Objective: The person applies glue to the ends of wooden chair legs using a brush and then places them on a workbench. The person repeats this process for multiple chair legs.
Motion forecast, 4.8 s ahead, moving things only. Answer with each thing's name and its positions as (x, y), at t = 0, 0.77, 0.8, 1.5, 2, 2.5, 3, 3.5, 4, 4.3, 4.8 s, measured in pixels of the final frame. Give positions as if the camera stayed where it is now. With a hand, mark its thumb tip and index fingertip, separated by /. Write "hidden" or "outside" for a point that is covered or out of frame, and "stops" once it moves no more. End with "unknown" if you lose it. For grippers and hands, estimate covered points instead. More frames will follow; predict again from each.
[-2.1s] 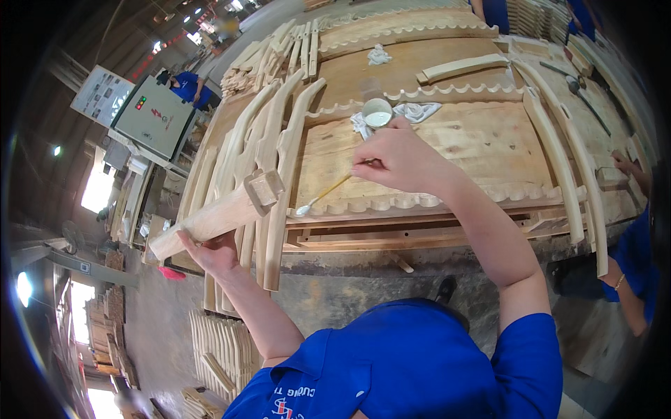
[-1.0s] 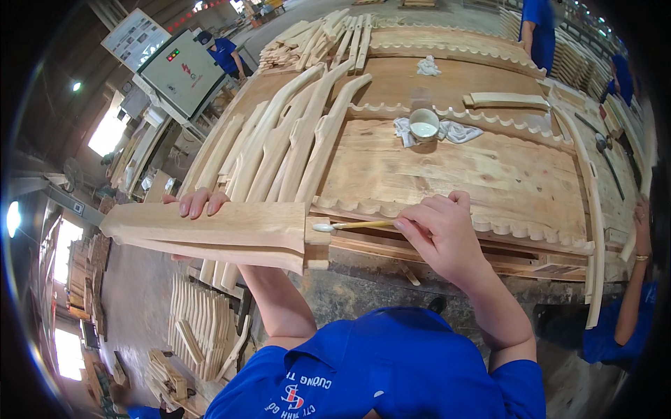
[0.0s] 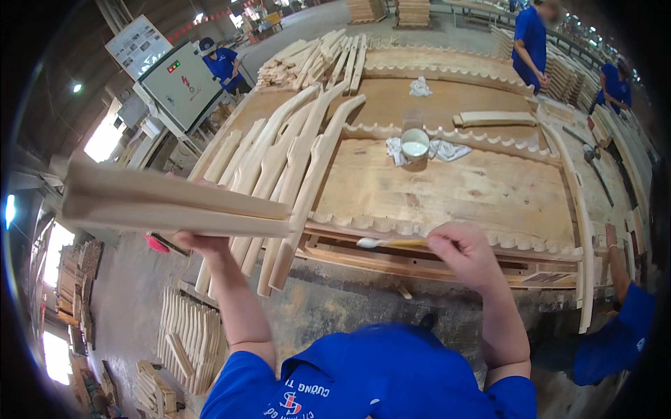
thin yellow glue brush: (407, 243) (409, 211) (407, 210) (409, 224) (396, 245) (418, 203) (399, 213) (405, 234) (402, 230) (391, 236) (377, 246)
pair of short wooden chair legs with tenons: (173, 206) (249, 219) (250, 219) (245, 213) (247, 207) (291, 242) (294, 265) (296, 283) (294, 282) (287, 282) (283, 284)
left hand: (185, 235)/(178, 186) (214, 214)/(216, 211) (214, 215)/(216, 212) (207, 210)/(206, 205) (216, 215)/(207, 194) (261, 285)/(263, 241) (269, 300)/(275, 263) (268, 313)/(279, 285) (263, 311)/(273, 292) stops
right hand: (434, 240)/(432, 244) (438, 216)/(441, 219) (438, 215)/(440, 217) (435, 228)/(440, 230) (431, 242)/(435, 239) (447, 209)/(447, 208) (426, 212)/(430, 207) (431, 226)/(432, 222) (428, 222)/(430, 219) (429, 245)/(425, 241) (403, 259)/(400, 255)

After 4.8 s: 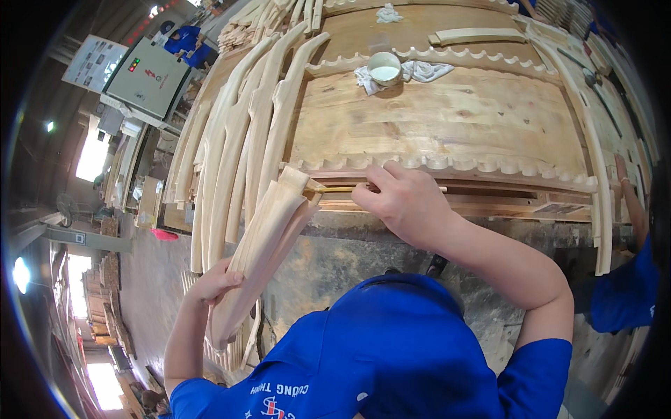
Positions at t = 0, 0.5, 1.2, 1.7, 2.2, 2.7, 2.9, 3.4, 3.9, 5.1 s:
thin yellow glue brush: (344, 190) (330, 196) (333, 236) (333, 244) (403, 66) (414, 60) (417, 67) (410, 74) (334, 146) (360, 203)
pair of short wooden chair legs with tenons: (262, 249) (257, 255) (256, 273) (263, 282) (263, 253) (260, 260) (262, 252) (269, 240) (276, 253) (299, 272)
left hand: (243, 279)/(255, 260) (231, 287)/(245, 267) (222, 307)/(240, 285) (230, 312)/(250, 288) (235, 281)/(254, 268) (235, 283)/(252, 272) (238, 273)/(255, 263) (240, 261)/(262, 252) (243, 279)/(265, 263) (262, 309)/(280, 283)
right hand: (379, 200)/(374, 196) (363, 203)/(362, 203) (367, 221)/(368, 219) (368, 229)/(362, 227) (424, 64)/(425, 65) (431, 66)/(432, 66) (432, 69)/(434, 67) (428, 74)/(428, 74) (355, 127)/(365, 123) (382, 194)/(396, 188)

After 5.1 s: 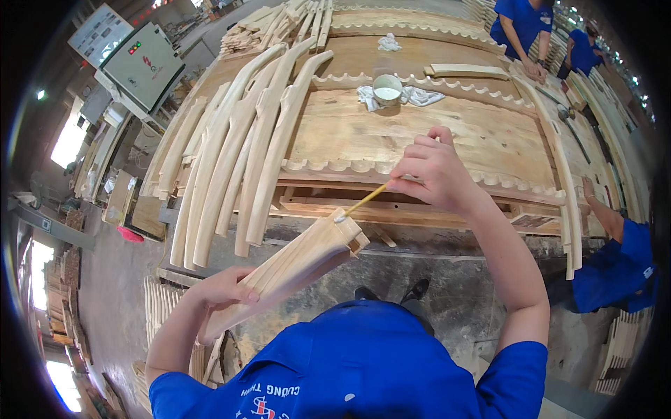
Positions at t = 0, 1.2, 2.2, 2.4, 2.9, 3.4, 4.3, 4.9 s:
thin yellow glue brush: (373, 194) (609, 298) (569, 388) (584, 359) (605, 283) hidden hidden (495, 153)
pair of short wooden chair legs with tenons: (288, 272) (594, 190) (565, 192) (577, 194) stops
left hand: (259, 302)/(271, 280) (597, 152)/(581, 154) (562, 168)/(548, 158) (588, 161)/(578, 143) (348, 106)/(335, 98) (150, 195)/(150, 199) (202, 168)/(193, 160) (191, 152)/(179, 147)
right hand: (394, 187)/(407, 182) (604, 312)/(604, 309) (562, 393)/(560, 390) (573, 370)/(571, 368) (600, 297)/(598, 295) (559, 213)/(560, 217) (390, 92)/(401, 92) (501, 171)/(498, 174)

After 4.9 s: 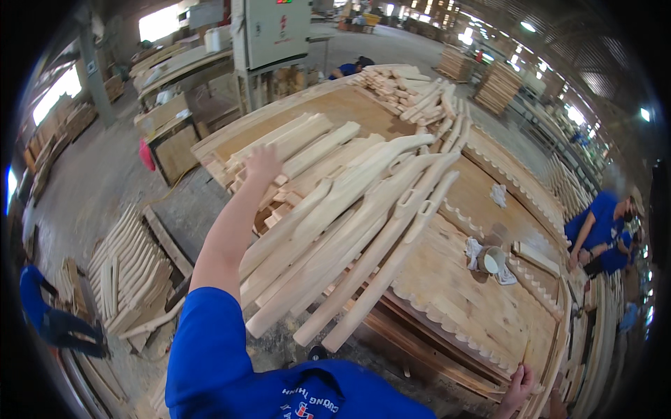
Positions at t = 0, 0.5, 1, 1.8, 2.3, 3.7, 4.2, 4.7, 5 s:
thin yellow glue brush: (526, 354) (519, 358) (512, 321) (495, 266) (499, 267) (492, 266) (497, 274) (503, 348) (515, 351)
pair of short wooden chair legs with tenons: (285, 142) (289, 147) (299, 143) (292, 140) (274, 85) (500, 312) (411, 356) (426, 379) (438, 381)
left hand: (287, 169)/(276, 150) (289, 165)/(275, 160) (289, 154)/(276, 152) (281, 160)/(279, 155) (267, 116)/(256, 103) (500, 343)/(485, 284) (402, 379)/(394, 347) (400, 382)/(425, 367) (395, 382)/(442, 373)
right hand: (522, 368)/(518, 368) (517, 369)/(515, 369) (520, 273)/(518, 274) (501, 282)/(499, 281) (512, 269)/(511, 268) (498, 278)/(498, 276) (504, 283)/(503, 279) (521, 345)/(519, 344) (528, 347)/(529, 347)

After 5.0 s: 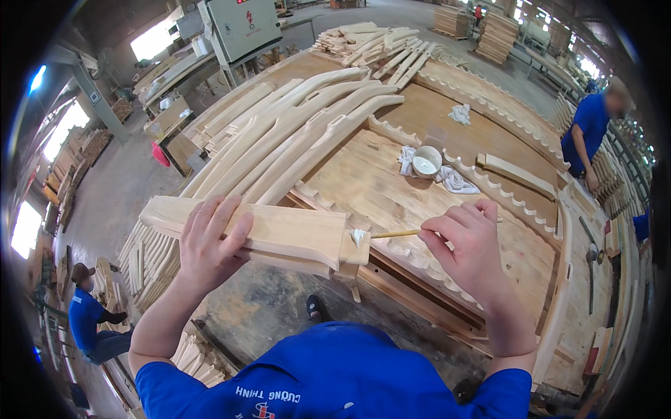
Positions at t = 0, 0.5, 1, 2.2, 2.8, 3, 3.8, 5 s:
thin yellow glue brush: (404, 234) (393, 217) (392, 242) (397, 228) (424, 225) (419, 233) (386, 248) (396, 259)
pair of short wooden chair legs with tenons: (262, 235) (240, 218) (240, 214) (255, 210) (259, 229) (275, 253) (277, 303) (263, 296)
left hand: (243, 242)/(249, 215) (231, 229)/(232, 204) (233, 225)/(237, 200) (240, 232)/(248, 191) (242, 253)/(255, 206) (255, 294)/(268, 235) (262, 330)/(291, 298) (229, 317)/(268, 306)
right hand: (429, 232)/(434, 233) (428, 222)/(434, 223) (424, 240)/(430, 239) (422, 232)/(430, 238) (453, 230)/(451, 232) (451, 234)/(449, 236) (413, 242)/(418, 241) (419, 254)/(431, 257)

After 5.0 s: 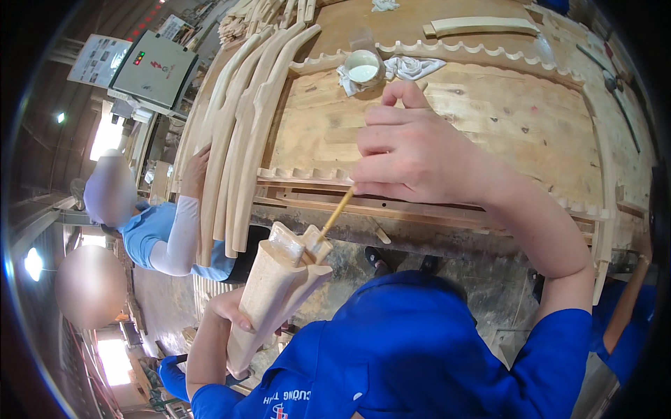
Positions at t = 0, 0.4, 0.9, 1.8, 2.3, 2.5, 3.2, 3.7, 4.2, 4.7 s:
thin yellow glue brush: (340, 207) (334, 197) (335, 199) (350, 220) (357, 188) (370, 98) (401, 49) (407, 53) (402, 60) (396, 67)
pair of short wooden chair legs with tenons: (270, 295) (274, 292) (270, 290) (276, 295) (279, 289) (252, 286) (147, 266) (281, 142) (302, 124) (244, 73)
left hand: (246, 331)/(286, 300) (250, 328)/(289, 295) (248, 329)/(287, 296) (254, 327)/(287, 291) (259, 328)/(291, 293) (247, 334)/(270, 289) (131, 314)/(129, 275) (217, 150)/(239, 118) (229, 125)/(261, 101) (284, 85)/(231, 81)
right hand: (368, 184)/(387, 180) (369, 174)/(380, 177) (367, 179)/(386, 178) (380, 200)/(391, 195) (389, 168)/(395, 159) (401, 97)/(406, 91) (401, 53)/(410, 53) (413, 51)/(415, 53) (421, 58)/(424, 59) (412, 75)/(413, 76)

